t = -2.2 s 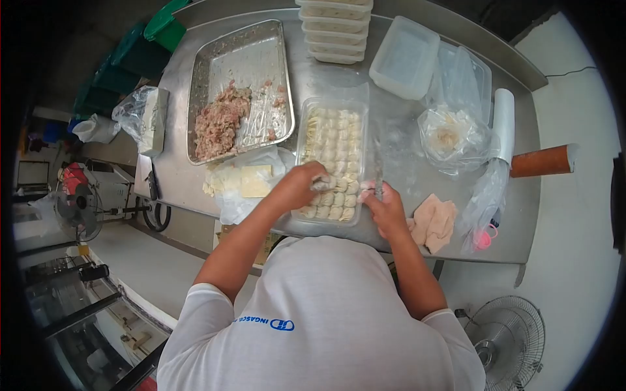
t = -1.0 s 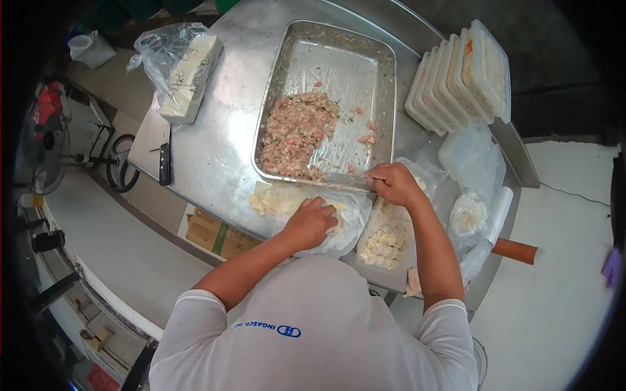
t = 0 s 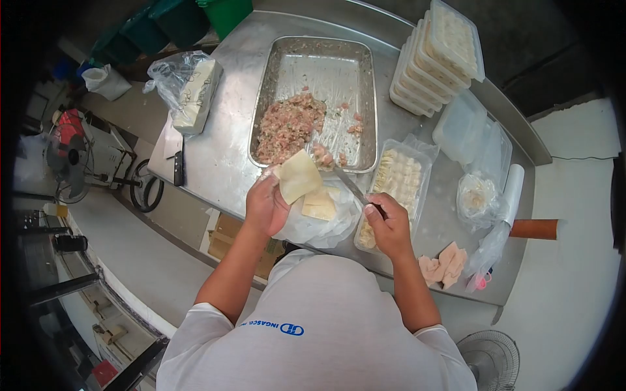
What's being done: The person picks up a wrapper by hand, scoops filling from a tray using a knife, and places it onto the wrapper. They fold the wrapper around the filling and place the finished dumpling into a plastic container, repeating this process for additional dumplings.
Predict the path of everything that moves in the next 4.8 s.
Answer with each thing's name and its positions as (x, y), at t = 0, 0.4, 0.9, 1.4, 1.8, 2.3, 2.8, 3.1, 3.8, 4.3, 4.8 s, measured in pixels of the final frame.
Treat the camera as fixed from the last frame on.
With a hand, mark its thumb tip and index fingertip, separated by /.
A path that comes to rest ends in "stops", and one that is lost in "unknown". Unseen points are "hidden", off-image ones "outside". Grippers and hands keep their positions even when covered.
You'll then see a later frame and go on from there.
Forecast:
metal filling knife: (357, 193) (337, 181) (316, 195) (357, 201) (422, 218) (425, 230) (429, 219) (395, 182) (333, 161) (327, 161) (315, 175)
yellow dumpling wrapper: (298, 177) (278, 192) (276, 178) (315, 178) (359, 200) (404, 237) (388, 216) hidden hidden hidden hidden
yellow dumpling wrapper: (319, 204) (319, 204) (319, 204) (319, 204) (319, 204) (319, 204) (319, 204) (324, 203) (283, 189) (265, 179) (280, 178)
left hand: (288, 173)/(291, 165) (272, 181)/(283, 174) (263, 162)/(281, 156) (316, 188)/(318, 169) (381, 208)/(375, 200) (403, 247)/(414, 236) (369, 222)/(387, 210) (318, 208)/(326, 194) (260, 177)/(276, 171) (260, 177)/(265, 169) (265, 166)/(279, 159)
right hand: (365, 206)/(366, 196) (332, 215)/(338, 194) (347, 212)/(338, 197) (386, 223)/(381, 209) (435, 234)/(435, 226) (411, 240)/(406, 236) (415, 231)/(414, 225) (406, 202)/(405, 191) (359, 161)/(349, 155) (350, 157)/(342, 153) (351, 177)/(342, 171)

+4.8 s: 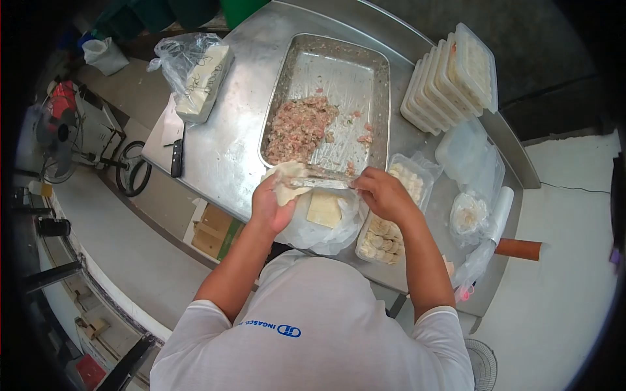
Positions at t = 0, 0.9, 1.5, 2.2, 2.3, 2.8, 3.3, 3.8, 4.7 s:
metal filling knife: (330, 184) (338, 169) (340, 190) (424, 233) (417, 229) (435, 231) (431, 239) (358, 132) (346, 171)
yellow dumpling wrapper: (290, 182) (284, 196) (298, 175) (375, 214) (393, 223) (401, 231) hidden hidden hidden
yellow dumpling wrapper: (325, 209) (325, 209) (325, 209) (325, 209) (325, 209) (325, 209) (325, 209) (327, 210) (285, 193)
left hand: (277, 168)/(292, 162) (272, 180)/(283, 178) (280, 159)/(304, 152) (394, 218)/(389, 216) (407, 221)/(404, 223) (404, 233)/(413, 225) (394, 227)/(405, 214) (319, 212)/(325, 203) (277, 185)/(287, 178)
right hand: (365, 190)/(357, 183) (366, 170)/(360, 166) (369, 206)/(363, 194) (434, 248)/(435, 243) (407, 256)/(408, 249) (422, 249)/(417, 244) (426, 246)/(427, 237) (380, 150)/(371, 139) (365, 173)/(363, 169)

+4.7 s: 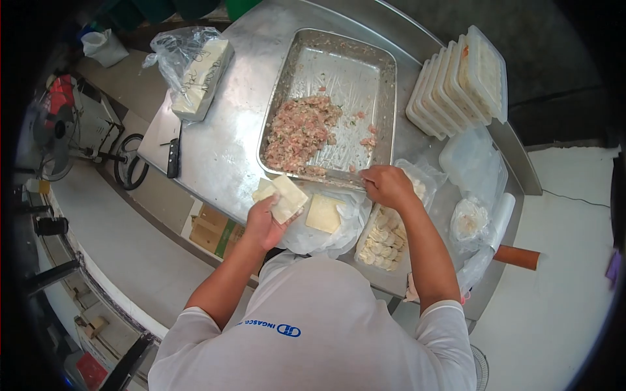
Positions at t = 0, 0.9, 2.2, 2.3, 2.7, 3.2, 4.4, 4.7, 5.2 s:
metal filling knife: (347, 176) (372, 221) (434, 231) (436, 234) (433, 239) (368, 140) (348, 209) (356, 192) (349, 189)
yellow dumpling wrapper: (284, 198) (343, 203) (404, 240) (403, 227) (398, 232) hidden hidden hidden hidden
yellow dumpling wrapper: (325, 213) (325, 213) (325, 213) (325, 213) (325, 213) (326, 217) (299, 191) (279, 195) (294, 193)
left hand: (276, 191)/(287, 183) (329, 196)/(342, 178) (404, 244)/(413, 236) (401, 230)/(409, 222) (392, 235)/(406, 225) (319, 230)/(331, 220) (290, 179)/(301, 170) (272, 184)/(279, 178) (269, 174)/(292, 169)
right hand: (367, 180)/(366, 175) (399, 241)/(397, 231) (418, 252)/(417, 247) (420, 251)/(420, 245) (416, 255)/(417, 250) (391, 162)/(386, 153) (377, 225)/(372, 215) (382, 200)/(374, 193) (381, 205)/(372, 198)

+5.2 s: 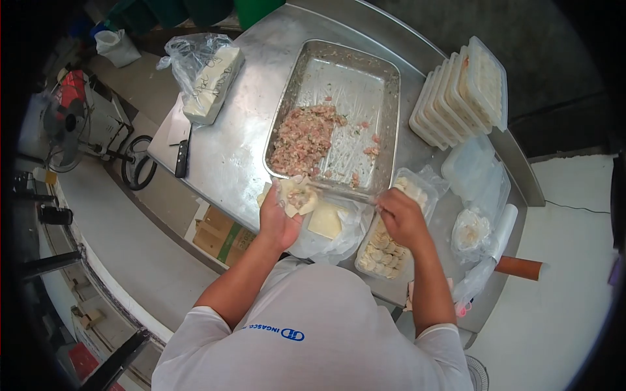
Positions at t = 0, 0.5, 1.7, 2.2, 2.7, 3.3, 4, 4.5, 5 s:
metal filling knife: (350, 194) (366, 217) (428, 242) (428, 251) (427, 254) (392, 205) (353, 180) (351, 184) (346, 211)
yellow dumpling wrapper: (297, 196) (330, 191) (386, 233) (400, 241) (399, 237) hidden hidden hidden hidden
yellow dumpling wrapper: (326, 220) (326, 220) (326, 220) (326, 220) (326, 220) (330, 216) (327, 216) (276, 193) (294, 185)
left hand: (274, 177)/(296, 173) (342, 217)/(339, 181) (389, 238)/(400, 229) (399, 246)/(408, 235) (401, 242)/(409, 234) (327, 239)/(335, 230) (321, 236)/(331, 228) (263, 182)/(278, 174) (285, 170)/(302, 163)
right hand: (382, 210)/(373, 203) (394, 242)/(393, 231) (413, 263)/(410, 256) (415, 267)/(415, 260) (416, 269)/(416, 264) (411, 225)/(406, 213) (380, 183)/(373, 176) (379, 186)/(372, 181) (376, 231)/(369, 218)

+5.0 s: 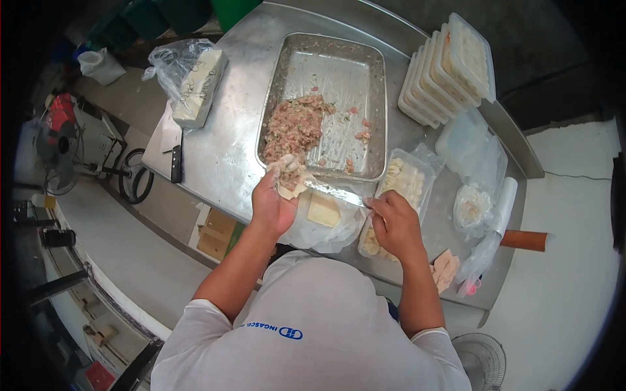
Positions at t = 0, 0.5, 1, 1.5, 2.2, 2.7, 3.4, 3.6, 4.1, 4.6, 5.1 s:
metal filling knife: (342, 195) (364, 217) (428, 223) (419, 223) (425, 205) (337, 154) (341, 167) (350, 167) (344, 182) (342, 198) (352, 176)
yellow dumpling wrapper: (289, 176) (324, 202) (404, 224) (394, 228) hidden hidden hidden hidden hidden hidden hidden
yellow dumpling wrapper: (324, 209) (324, 209) (324, 209) (324, 209) (324, 209) (328, 207) (329, 207) (304, 189) (286, 187) (302, 181) (284, 191)
left hand: (277, 161)/(294, 152) (333, 215)/(332, 188) (408, 215)/(407, 216) (386, 232)/(399, 220) (374, 220)/(393, 210) (321, 223)/(330, 214) (325, 220)/(330, 209) (279, 180)/(290, 178) (272, 178)/(286, 167) (286, 167)/(301, 159) (265, 183)/(279, 174)
right hand: (374, 212)/(366, 200) (402, 229)/(396, 218) (414, 246)/(413, 237) (410, 249)/(407, 241) (423, 226)/(425, 214) (359, 155)/(352, 151) (363, 165)/(354, 161) (376, 170)/(370, 165) (374, 190)/(365, 182) (369, 212)/(362, 203) (381, 176)/(373, 171)

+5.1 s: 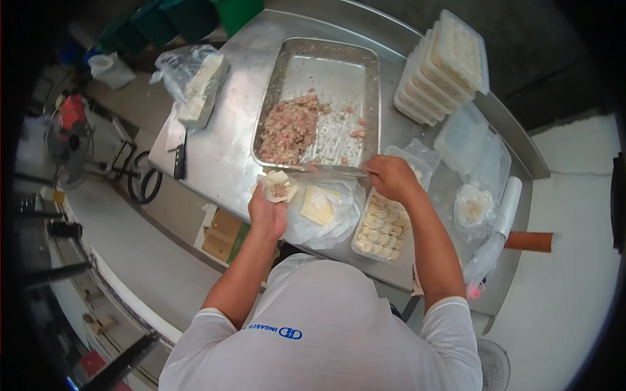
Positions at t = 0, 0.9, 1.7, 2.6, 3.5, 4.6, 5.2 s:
metal filling knife: (342, 171) (389, 235) (431, 218) (343, 143) (327, 163) (292, 146) (284, 145)
yellow dumpling wrapper: (278, 187) (345, 215) (397, 209) hidden hidden hidden hidden
yellow dumpling wrapper: (319, 204) (319, 204) (319, 204) (318, 207) (288, 163) (243, 176) (246, 160)
left hand: (259, 179)/(273, 170) (358, 218)/(357, 210) (399, 214)/(409, 204) (318, 223)/(326, 214) (269, 149)/(289, 140) (220, 166)/(237, 154) (221, 153)/(239, 142)
right hand: (372, 171)/(364, 166) (412, 254)/(411, 245) (419, 238)/(417, 230) (369, 155)/(362, 148) (356, 179)/(348, 168) (326, 159)/(317, 149) (317, 158)/(307, 147)

